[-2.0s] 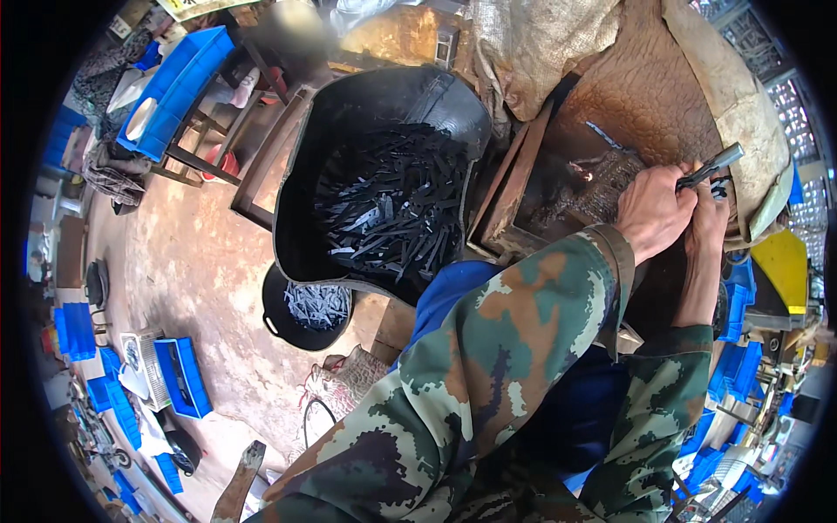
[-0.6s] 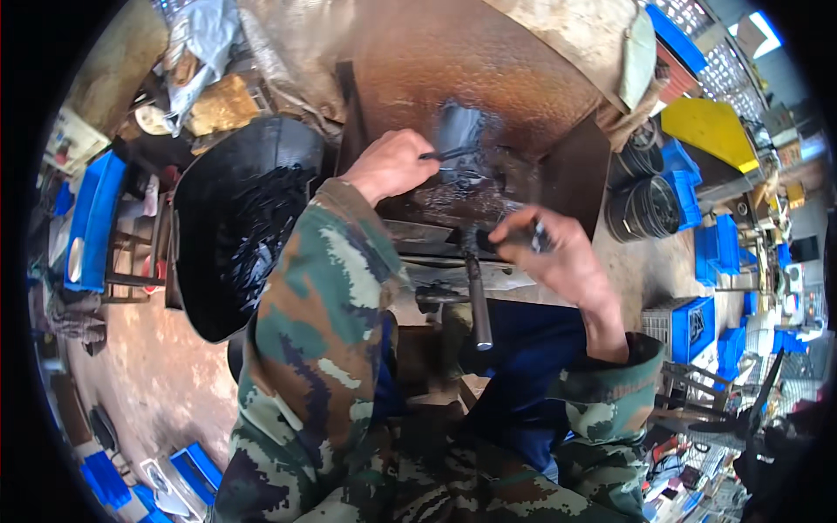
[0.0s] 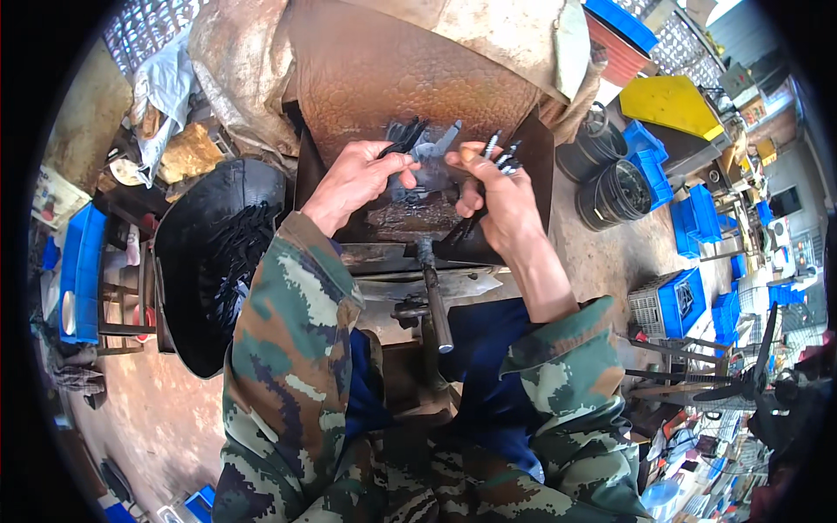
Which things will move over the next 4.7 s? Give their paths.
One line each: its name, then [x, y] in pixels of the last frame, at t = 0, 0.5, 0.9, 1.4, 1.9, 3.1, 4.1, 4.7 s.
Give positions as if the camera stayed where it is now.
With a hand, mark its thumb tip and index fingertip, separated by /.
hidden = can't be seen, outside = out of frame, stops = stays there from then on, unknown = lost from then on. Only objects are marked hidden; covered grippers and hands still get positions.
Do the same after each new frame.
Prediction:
metal grinding jig with rod handle: [422, 235] [422, 235] [422, 235] [422, 235] [422, 227] [443, 154] [429, 145] [415, 153]
bundle of ground metal blades: [484, 190] [482, 192] [506, 200] [515, 207] [493, 245] [491, 84] [549, 108] [537, 132]
dark metal blade blanks: [402, 140] [384, 136] [403, 179] [401, 186] [359, 146] [395, 109] hidden [452, 112]
single curved metal blade: [430, 150] [443, 171] [488, 173] [516, 186] hidden hidden hidden hidden
single curved metal blade: hidden hidden hidden [419, 189] [368, 123] stops
left hand: [411, 159]/[413, 170] [383, 154]/[392, 156] [389, 191]/[398, 187] [385, 189]/[394, 181] [359, 157]/[361, 156] [392, 117]/[394, 121] [438, 121]/[458, 124] [463, 121]/[486, 123]
right hand: [474, 152]/[473, 150] [461, 151]/[461, 159] [515, 147]/[499, 158] [529, 156]/[523, 161] [464, 258]/[466, 251] [443, 85]/[460, 89] [499, 78]/[493, 86] [515, 111]/[517, 103]

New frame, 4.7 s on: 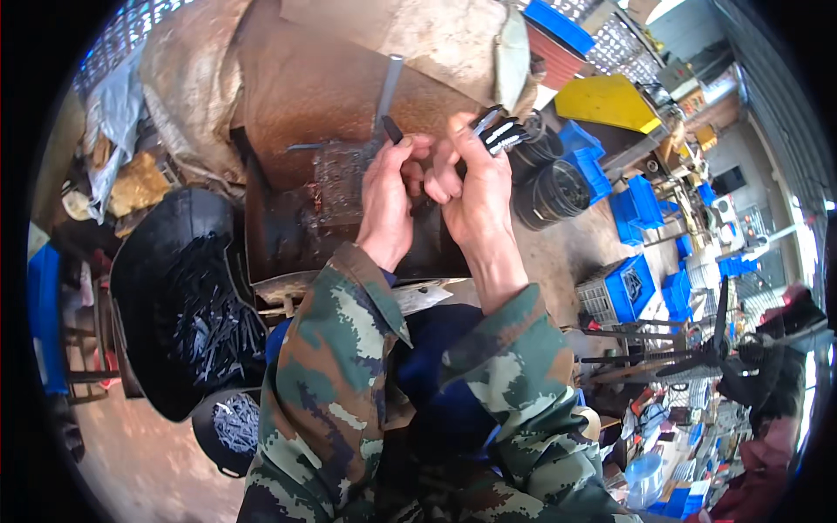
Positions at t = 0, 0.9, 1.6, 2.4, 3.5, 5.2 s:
bundle of ground metal blades: [476, 146] [509, 234] [539, 266] [561, 421] [572, 447] [531, 491]
dark metal blade blanks: [394, 132] [481, 179] [454, 168] [430, 158] hidden hidden
left hand: [405, 140]/[426, 140] [506, 199]/[505, 195] [523, 241]/[520, 230] [427, 168]/[427, 173] [393, 151]/[395, 147] unknown
right hand: [455, 128]/[456, 119] [500, 272]/[494, 250] [553, 305]/[540, 310] [567, 431]/[570, 432] [580, 465]/[575, 472] [536, 488]/[544, 488]

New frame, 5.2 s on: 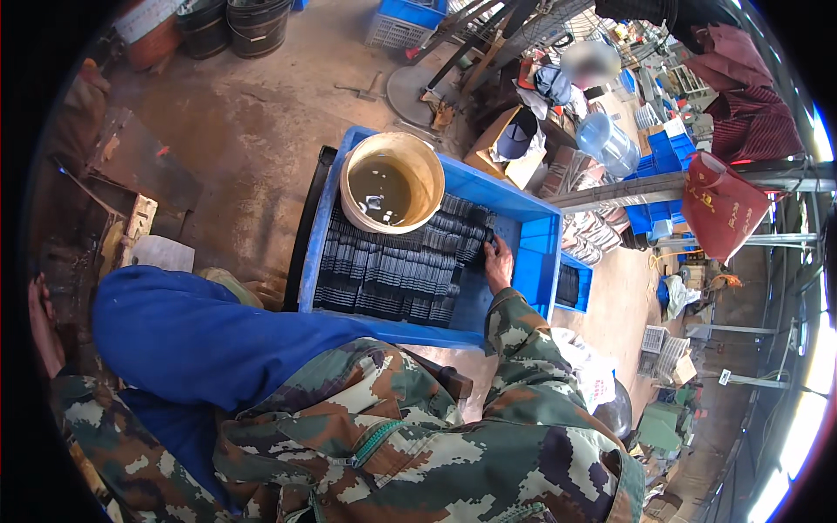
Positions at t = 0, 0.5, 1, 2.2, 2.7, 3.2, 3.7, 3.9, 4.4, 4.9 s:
metal grinding jig with rod handle: hidden hidden hidden [50, 294] [56, 333] [58, 327] [59, 332] [53, 301] [82, 318] [76, 326]
right hand: [486, 242]/[496, 234] [483, 237]/[491, 233] [476, 228]/[485, 226] unknown

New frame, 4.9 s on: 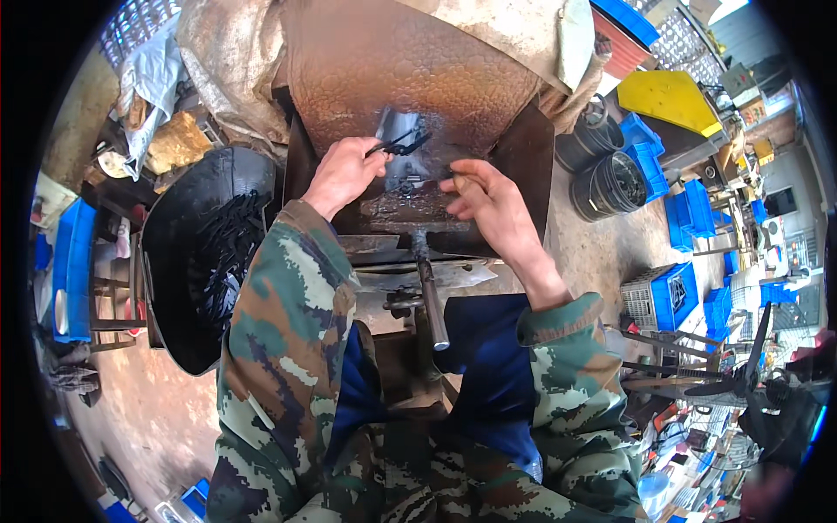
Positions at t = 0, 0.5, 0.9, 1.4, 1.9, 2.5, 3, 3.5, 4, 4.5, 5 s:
metal grinding jig with rod handle: [417, 220] [417, 220] [417, 220] [417, 220] [418, 220] [423, 176] [418, 152] [414, 142] stops
dark metal blade blanks: [395, 145] [407, 138] [391, 173] [395, 179] [406, 178] [370, 141] [338, 110] stops
single curved metal blade: [411, 184] [445, 155] [453, 172] [470, 184] [458, 246] [481, 200] [471, 62] [473, 62] [469, 63] stops
left hand: [372, 154]/[374, 157] [409, 153]/[417, 166] [368, 177]/[378, 176] [374, 183]/[385, 176] [363, 156]/[354, 162] [377, 119]/[371, 118] [382, 108]/[382, 109] [292, 137]/[301, 136] [221, 290]/[224, 279] [218, 296]/[219, 291] [232, 295]/[225, 290]
right hand: [454, 178]/[446, 167] [463, 156]/[454, 147] [475, 160]/[467, 156] [481, 167]/[468, 160] [449, 258]/[436, 245] [445, 211]/[442, 188] [445, 65]/[449, 64] [443, 63]/[449, 63] [436, 64]/[442, 62] stops

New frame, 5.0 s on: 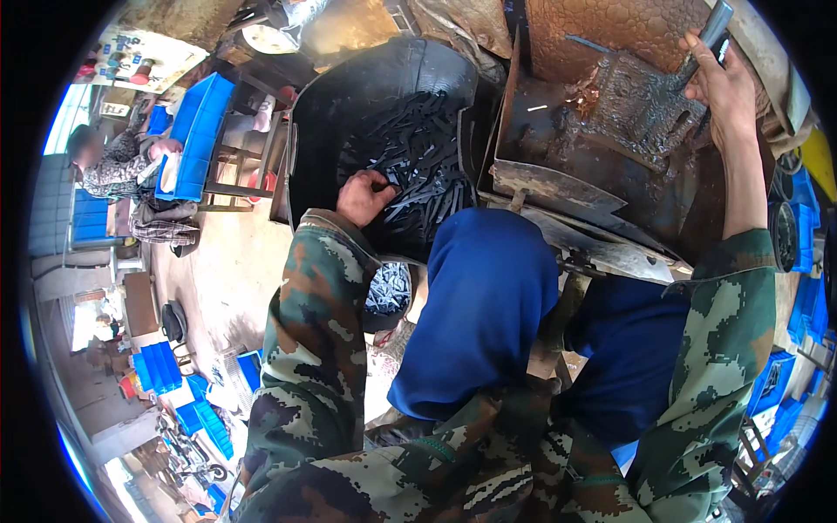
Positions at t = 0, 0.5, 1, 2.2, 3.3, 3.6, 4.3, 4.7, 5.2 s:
handful of dark metal blanks: hidden [388, 177] [387, 171] [367, 186] [428, 154] [402, 155] [402, 168] [396, 171] [458, 56]
left hand: [392, 190]/[384, 183] [400, 186]/[388, 178] [400, 178]/[379, 168] [374, 185]/[370, 187] [432, 167]/[430, 152] [406, 163]/[409, 151] [403, 175]/[401, 162] [395, 169]/[394, 166] [442, 76]/[458, 77]

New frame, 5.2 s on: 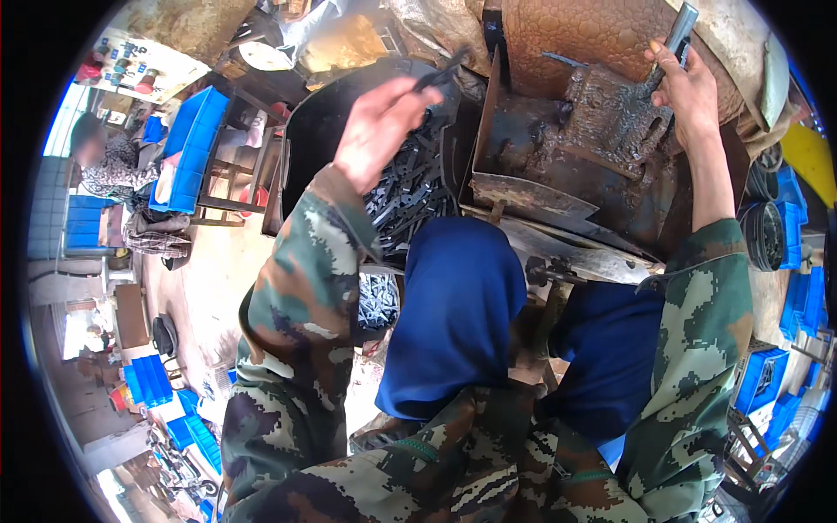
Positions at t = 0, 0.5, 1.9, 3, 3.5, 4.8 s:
metal grinding jig with rod handle: [621, 111] [632, 122] [624, 200] [627, 205] stops
dark metal blade blanks: [562, 59] [562, 59] [562, 59] [654, 150] [669, 163] hidden
single curved metal blade: [684, 56] [684, 61] hidden [699, 182] [706, 192] hidden
handful of dark metal blanks: [438, 78] [637, 30] [599, 120] [634, 108] [595, 143] [571, 127]
left hand: [423, 98]/[438, 99] [629, 49]/[641, 59] [590, 124]/[575, 123] [620, 115]/[620, 127] [571, 146]/[585, 146] [565, 119]/[560, 118]
right hand: [655, 44]/[655, 44] [654, 50]/[656, 52] [615, 295]/[597, 270] [683, 144]/[672, 136] [713, 156]/[694, 152] [627, 279]/[617, 256]

